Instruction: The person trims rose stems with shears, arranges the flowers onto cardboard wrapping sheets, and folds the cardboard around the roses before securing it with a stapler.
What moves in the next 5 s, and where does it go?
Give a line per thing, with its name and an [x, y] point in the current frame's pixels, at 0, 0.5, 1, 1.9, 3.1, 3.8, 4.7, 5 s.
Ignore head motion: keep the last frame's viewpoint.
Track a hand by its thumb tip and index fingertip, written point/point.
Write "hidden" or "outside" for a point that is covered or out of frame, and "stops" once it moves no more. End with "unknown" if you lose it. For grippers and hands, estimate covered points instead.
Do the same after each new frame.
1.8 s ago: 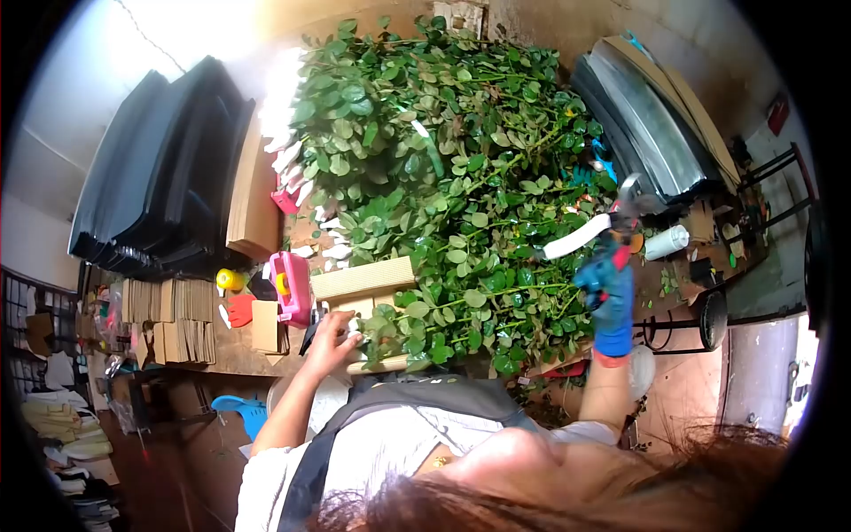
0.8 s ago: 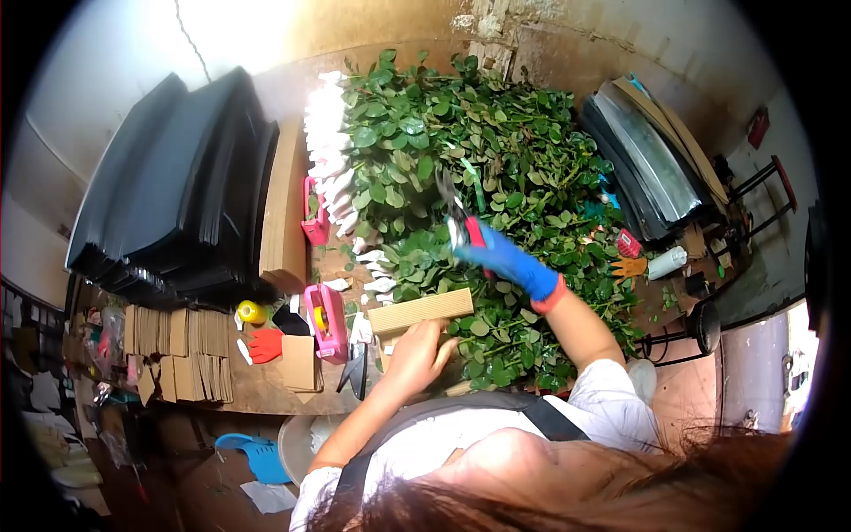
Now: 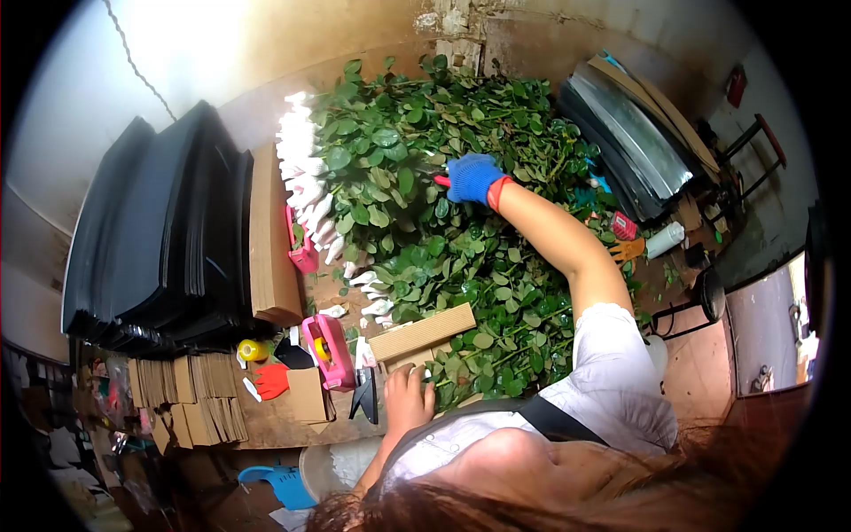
red and white pruning shears: [443, 178] [425, 175] [506, 206] [640, 280] stops
right hand: [454, 193]/[459, 176] [439, 192]/[445, 183] [520, 232]/[520, 207] [438, 139]/[431, 125] [496, 260]/[485, 244] [486, 296]/[479, 280] [493, 251]/[480, 239] [485, 221]/[475, 201]

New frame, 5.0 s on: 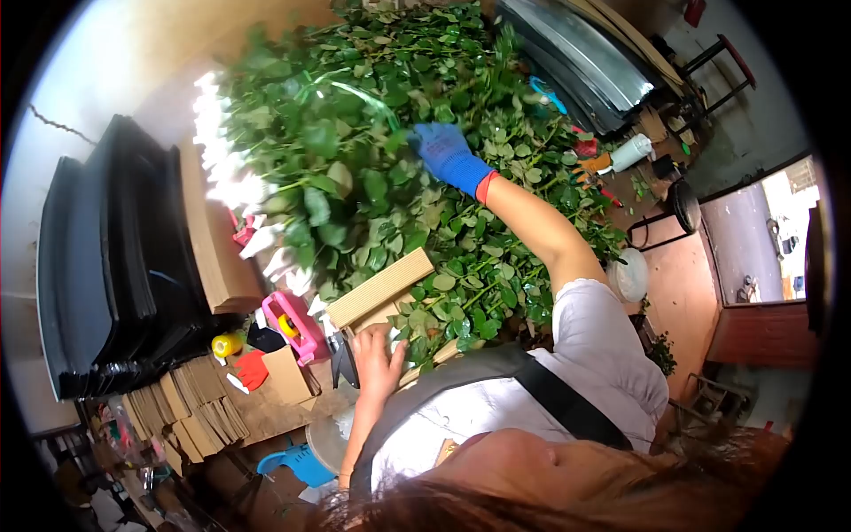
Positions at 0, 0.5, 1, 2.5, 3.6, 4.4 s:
single long-stemmed pink rose: hidden hidden hidden hidden [489, 211] [412, 313]
white mesh bud sleeve: hidden hidden hidden hidden [384, 240] [366, 323]
left hand: [403, 345]/[390, 328] [403, 345]/[387, 325] [402, 345]/[387, 324] [391, 338]/[379, 318] [390, 338]/[369, 316] [388, 338]/[372, 316]
right hand: [425, 156]/[411, 136] [444, 220]/[437, 209] [407, 150]/[402, 140] [526, 264]/[511, 247] [609, 171]/[607, 157] [403, 338]/[387, 310]

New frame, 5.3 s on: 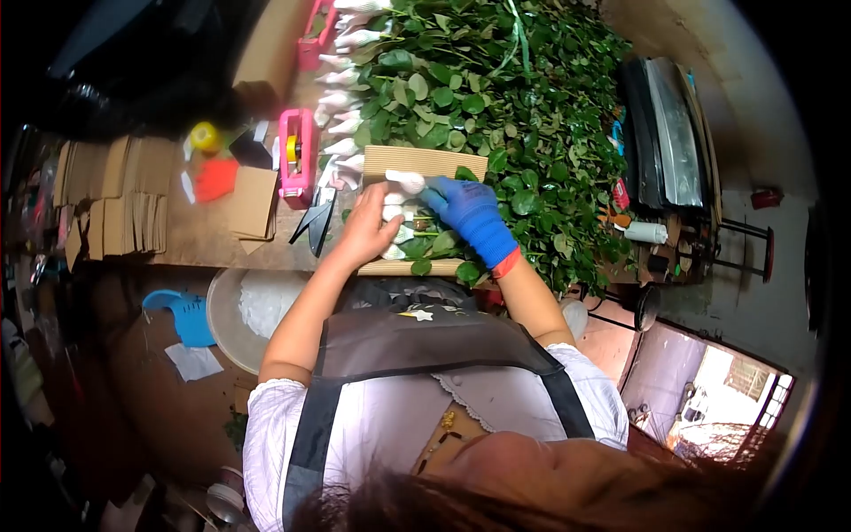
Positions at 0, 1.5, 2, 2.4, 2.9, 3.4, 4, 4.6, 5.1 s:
small bunch of pale pink roses: [505, 229] [497, 228] [489, 232] [487, 231] [488, 228] [486, 224] stops
single long-stemmed pink rose: [501, 202] [477, 197] stops
white mesh bud sleeve: [406, 181] [320, 223] [343, 215] hidden hidden hidden hidden hidden hidden
white mesh bud sleeve: hidden [380, 212] [380, 212] [360, 233] [315, 240] hidden hidden hidden hidden
white mesh bud sleeve: [400, 233] [400, 233] [400, 233] [400, 233] [400, 233] [386, 232] [286, 307] hidden hidden
white mesh bud sleeve: [392, 251] [392, 251] [392, 251] [392, 251] [392, 251] [386, 243] [240, 313] hidden hidden
left hand: [399, 217]/[391, 187] [335, 219]/[328, 226] [353, 205]/[356, 207] [378, 230]/[363, 233] [329, 236]/[323, 243] [374, 233]/[371, 245] [294, 302]/[277, 287] [382, 252]/[374, 208] [382, 254]/[379, 221]
right hand: [423, 194]/[432, 190] [424, 212]/[423, 192] [412, 219]/[420, 209] [416, 234]/[421, 227] [414, 247]/[418, 232] [405, 251]/[415, 244] [404, 250]/[412, 242] [413, 247]/[415, 240] [406, 239]/[414, 232]

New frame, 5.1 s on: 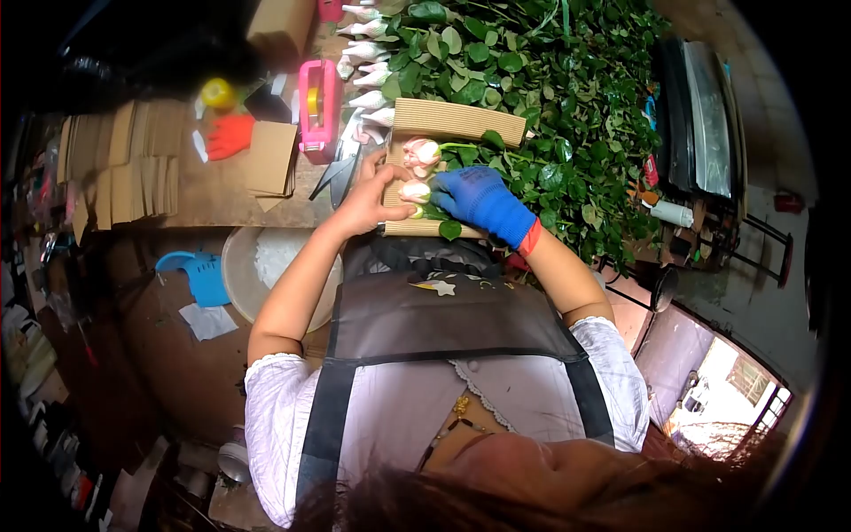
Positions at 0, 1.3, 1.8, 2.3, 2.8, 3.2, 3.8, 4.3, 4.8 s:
small bunch of pale pink roses: [516, 185] [523, 193] [525, 189] [522, 189] [518, 188] [519, 192] [520, 195] [534, 191] [532, 171]
single long-stemmed pink rose: [512, 152] [518, 157] [513, 158] [522, 160] [535, 169] [537, 171] hidden hidden hidden
left hand: [410, 213]/[408, 178] [423, 182]/[413, 166] [422, 180]/[408, 157] [424, 165]/[413, 153] [423, 165]/[422, 153] [419, 162]/[410, 153] [418, 163]/[406, 153] [421, 165]/[407, 148] [427, 159]/[415, 140]
right hand: [436, 199]/[444, 191] [442, 169]/[448, 150] [435, 166]/[442, 159] [442, 178]/[449, 165] [450, 144]/[442, 126] [453, 154]/[455, 152] [441, 164]/[445, 143] [431, 159]/[431, 149] [269, 178]/[261, 173]

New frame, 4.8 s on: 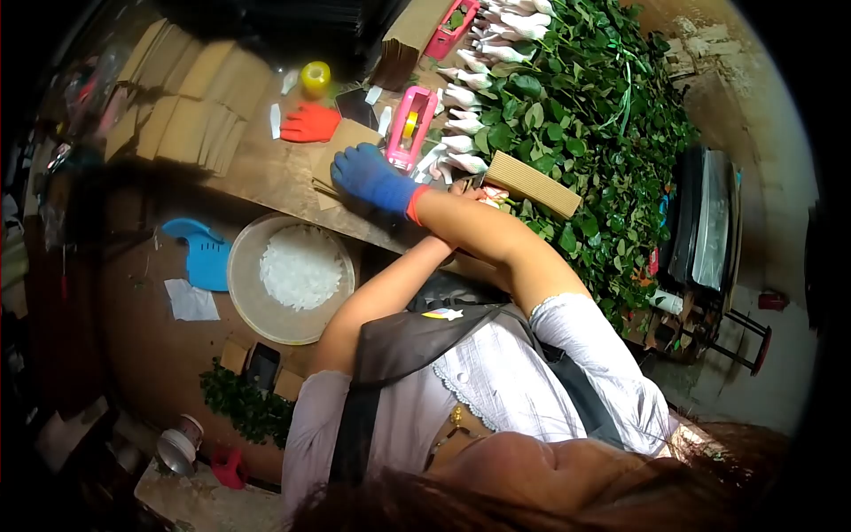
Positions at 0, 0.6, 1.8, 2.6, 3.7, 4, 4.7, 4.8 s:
black and silver plier stapler: [428, 165] [428, 165] [428, 165] [428, 165] [412, 194] [431, 200] [441, 217] [426, 230]
corrugated cardboard wrapping sheet: [523, 197] [523, 197] [504, 240] [518, 225] [498, 226] stops
small flat cardboard divider: [346, 144] [508, 229] [502, 225] hidden hidden hidden hidden hidden
small bunch of pale pink roses: [569, 242] [583, 266] [559, 257] [581, 264] stops
left hand: [495, 210]/[485, 191] [491, 214]/[483, 194] [487, 255]/[507, 205] [484, 248]/[506, 239] [409, 219]/[393, 189] [419, 233]/[413, 204] [415, 239]/[417, 219] [398, 228]/[401, 216]
right hand: [345, 178]/[338, 171] [526, 215]/[525, 228] [508, 311]/[507, 294] [521, 220]/[523, 212] [513, 248]/[506, 221] stops

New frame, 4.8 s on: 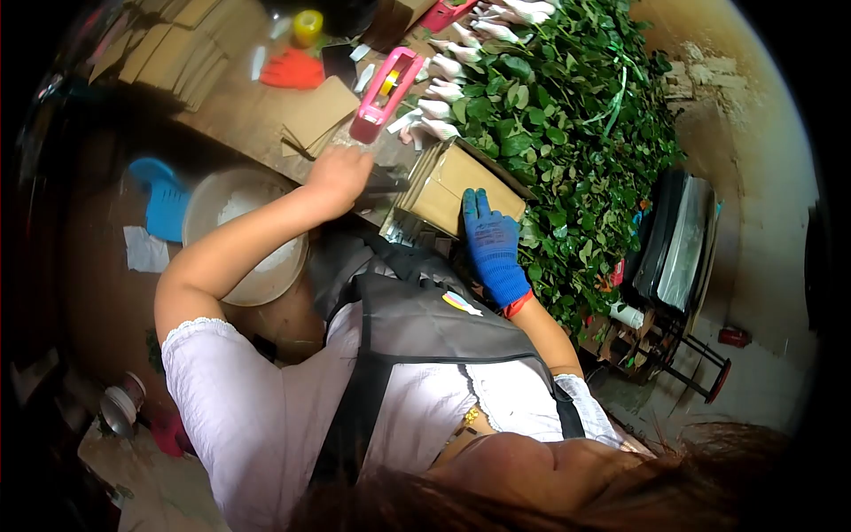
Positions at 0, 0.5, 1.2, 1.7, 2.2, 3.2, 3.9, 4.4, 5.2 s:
black and silver plier stapler: [386, 185] [385, 203] [427, 186] [465, 172] [540, 244] [543, 261] [396, 190] [385, 185] [385, 185]
corrugated cardboard wrapping sheet: [460, 194] [458, 192] [462, 195] [504, 201] [488, 208] [479, 203] [466, 203] stops
left hand: [356, 181]/[362, 168] [378, 185]/[376, 182] [418, 120]/[416, 117] [454, 219]/[450, 147] [479, 241]/[519, 195] [492, 251]/[505, 209] [374, 199]/[395, 166] [393, 104]/[372, 109] [385, 129]/[378, 143]
right hand: [477, 224]/[472, 192] [481, 224]/[472, 190] [475, 226]/[472, 193] [426, 250]/[484, 180] [511, 253]/[536, 239] [516, 280]/[539, 264] [550, 259]/[547, 257] [520, 260]/[535, 240] [508, 252]/[520, 230]

